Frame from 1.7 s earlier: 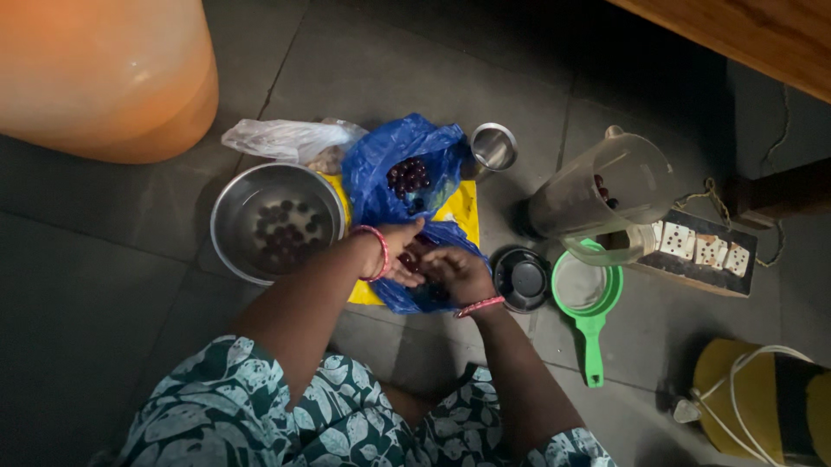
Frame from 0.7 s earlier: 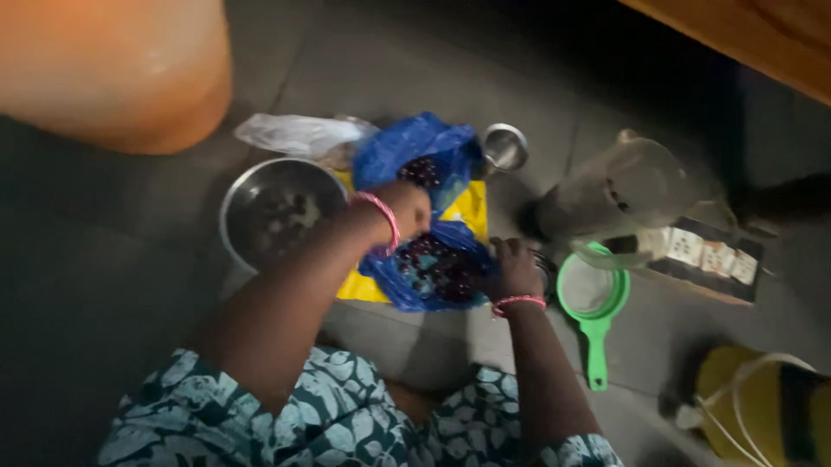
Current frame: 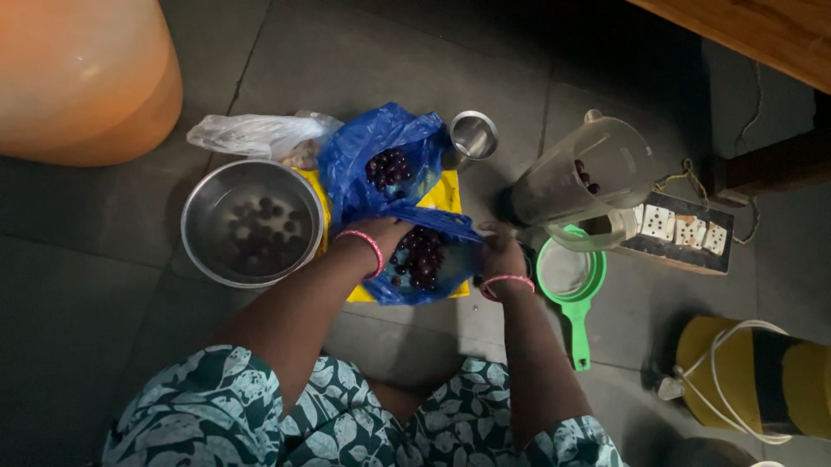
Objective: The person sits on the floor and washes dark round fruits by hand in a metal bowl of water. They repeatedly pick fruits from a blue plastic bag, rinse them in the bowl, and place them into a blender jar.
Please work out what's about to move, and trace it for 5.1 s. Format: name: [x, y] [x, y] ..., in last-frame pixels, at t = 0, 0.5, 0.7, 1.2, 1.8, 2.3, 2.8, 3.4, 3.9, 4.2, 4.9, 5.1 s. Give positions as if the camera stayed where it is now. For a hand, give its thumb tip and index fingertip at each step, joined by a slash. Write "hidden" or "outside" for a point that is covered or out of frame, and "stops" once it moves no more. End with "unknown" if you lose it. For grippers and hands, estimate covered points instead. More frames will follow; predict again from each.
left hand: [395, 236]/[415, 220] [398, 231]/[419, 220] [398, 240]/[420, 225] [392, 234]/[414, 216] [388, 233]/[402, 218] [402, 237]/[414, 233] [396, 220]/[407, 211] [422, 223]/[423, 227] [402, 228]/[412, 225] [293, 202]/[288, 201] [408, 283]/[403, 278] [406, 282]/[402, 279]
right hand: [482, 242]/[484, 224] [444, 254]/[436, 232] [447, 252]/[441, 233] [441, 261]/[436, 251] [455, 246]/[450, 237] [460, 247]/[463, 220] [451, 240]/[452, 229] [446, 245]/[445, 229] [443, 240]/[440, 229] [448, 245]/[444, 233] [457, 253]/[484, 224] [455, 253]/[475, 217]

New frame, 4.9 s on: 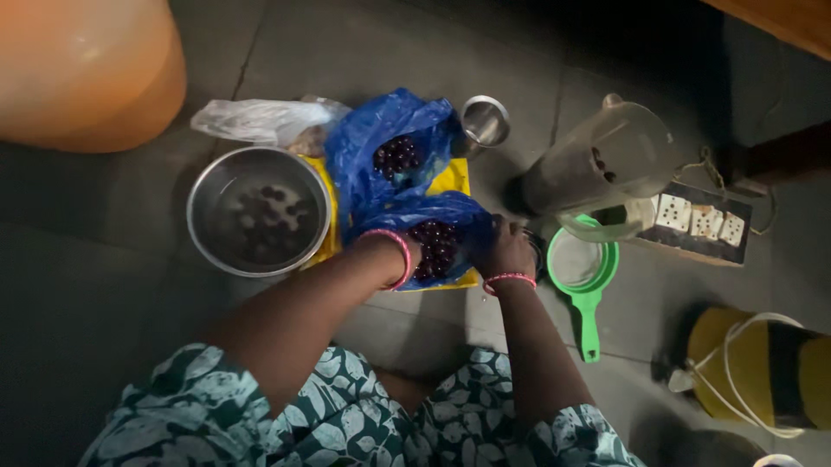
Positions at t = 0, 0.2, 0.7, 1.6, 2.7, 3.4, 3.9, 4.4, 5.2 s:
left hand: [417, 275]/[411, 270] [415, 273]/[410, 271] [410, 271]/[410, 273] [406, 236]/[406, 239] [401, 225]/[407, 217] [430, 223]/[428, 228] [396, 234]/[392, 226] [415, 233]/[423, 229] [419, 227]/[436, 222]
right hand: [467, 246]/[494, 217] [464, 246]/[486, 210] [479, 239]/[497, 211] [444, 249]/[446, 242] [440, 258]/[435, 248] [445, 229]/[441, 222] [436, 247]/[436, 242] [430, 238]/[428, 228] [449, 232]/[449, 219]

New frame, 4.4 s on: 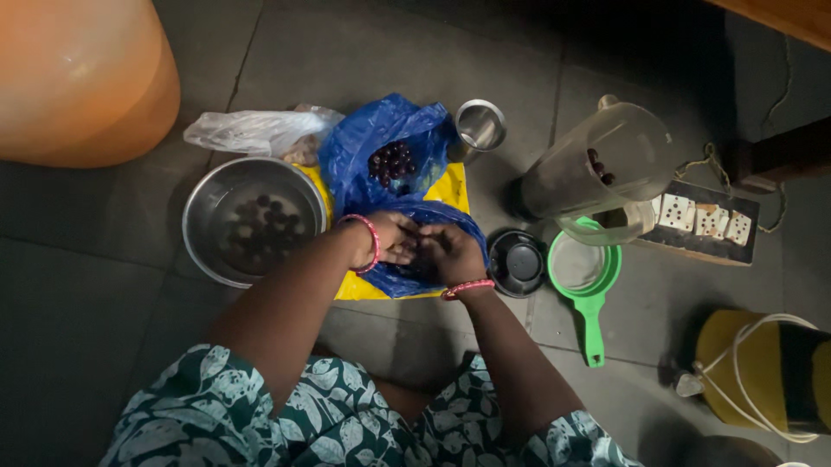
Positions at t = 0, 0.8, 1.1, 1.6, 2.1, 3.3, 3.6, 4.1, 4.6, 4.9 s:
left hand: [412, 236]/[420, 232] [414, 231]/[432, 225] [311, 207]/[317, 198] [390, 197]/[399, 185] [424, 226]/[421, 212] unknown
right hand: [427, 242]/[424, 232] [445, 236]/[445, 222] [459, 233]/[458, 223] [442, 232]/[427, 230] [434, 231]/[424, 228] [402, 255]/[393, 243] [409, 252]/[411, 239] [424, 261]/[414, 248] [408, 239]/[407, 236] [391, 261]/[389, 245]

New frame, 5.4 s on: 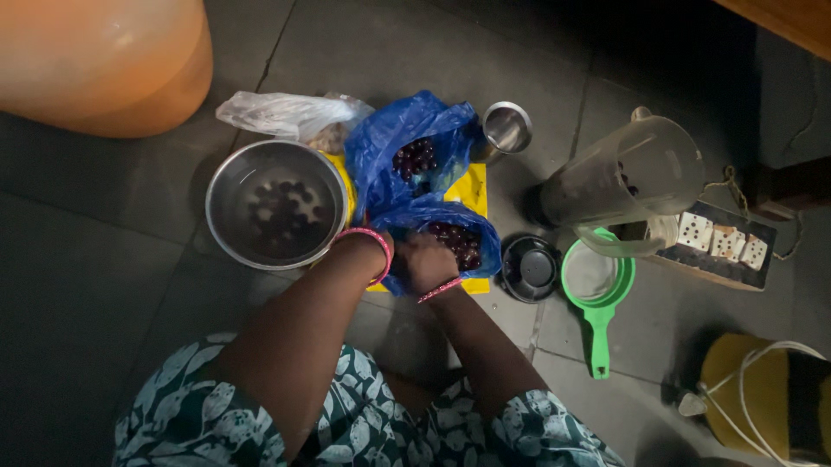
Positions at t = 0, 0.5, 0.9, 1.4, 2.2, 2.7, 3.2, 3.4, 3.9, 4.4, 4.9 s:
handful of dark round fruits: hidden hidden hidden hidden [464, 232] [464, 228] [465, 224] [429, 228] [370, 180] hidden hidden
right hand: [408, 259]/[401, 248] [406, 259]/[405, 245] [440, 236]/[432, 227] [429, 248]/[432, 237] [477, 232]/[461, 208] [545, 212]/[539, 204] [481, 220]/[469, 199] [462, 232]/[445, 204] [504, 210]/[494, 197] [480, 219]/[478, 210] [485, 243]/[493, 227]

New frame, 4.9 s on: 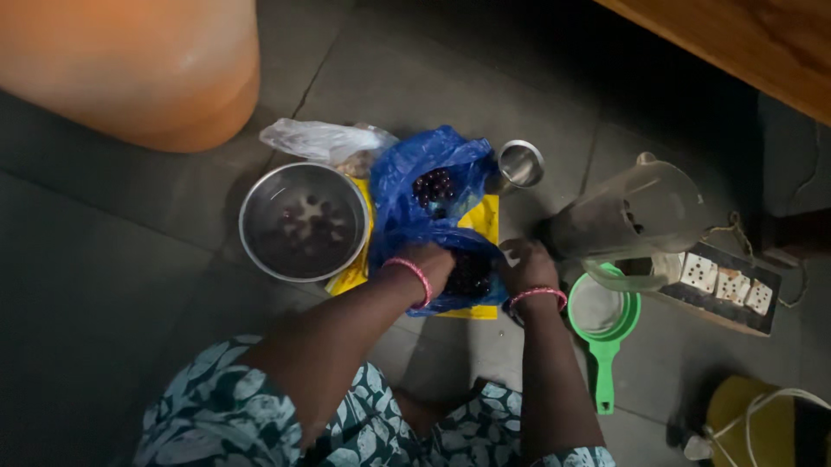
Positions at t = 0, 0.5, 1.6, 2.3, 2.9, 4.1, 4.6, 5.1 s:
left hand: [440, 271]/[443, 268] [414, 262]/[417, 256] [442, 237]/[438, 240] [418, 240]/[419, 245] [426, 242]/[425, 246] [420, 283]/[423, 258] [441, 296]/[448, 258] [435, 259]/[437, 264]
right hand: [497, 265]/[506, 250] [502, 263]/[506, 263] [456, 262]/[457, 249] [441, 261]/[441, 252] [440, 265]/[438, 256] [485, 255]/[490, 252] [493, 260]/[520, 234] [495, 254]/[511, 246]

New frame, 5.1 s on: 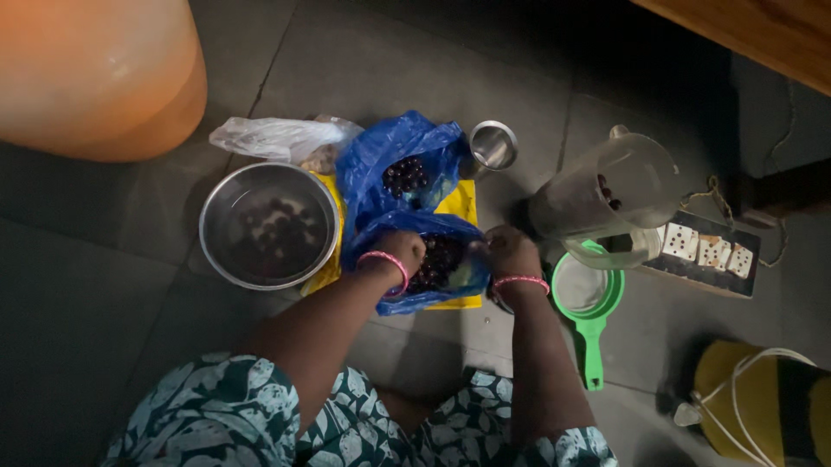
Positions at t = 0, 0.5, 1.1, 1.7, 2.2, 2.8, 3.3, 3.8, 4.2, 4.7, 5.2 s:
left hand: [418, 253]/[420, 258] [421, 230]/[426, 236] [416, 233]/[416, 222] [420, 238]/[421, 223] [414, 243]/[419, 224] [396, 245]/[406, 237] [397, 257]/[396, 250] [409, 274]/[408, 274] [404, 285]/[398, 284] [416, 249]/[415, 251] [417, 268]/[415, 266]
right hand: [475, 244]/[490, 235] [445, 266]/[447, 258] [462, 242]/[473, 236] [478, 244]/[492, 228] [463, 247]/[461, 234] [453, 255]/[447, 244] [448, 267]/[442, 255] [442, 299]/[442, 279] [464, 301]/[461, 287] [446, 263]/[442, 252] [451, 266]/[452, 261]

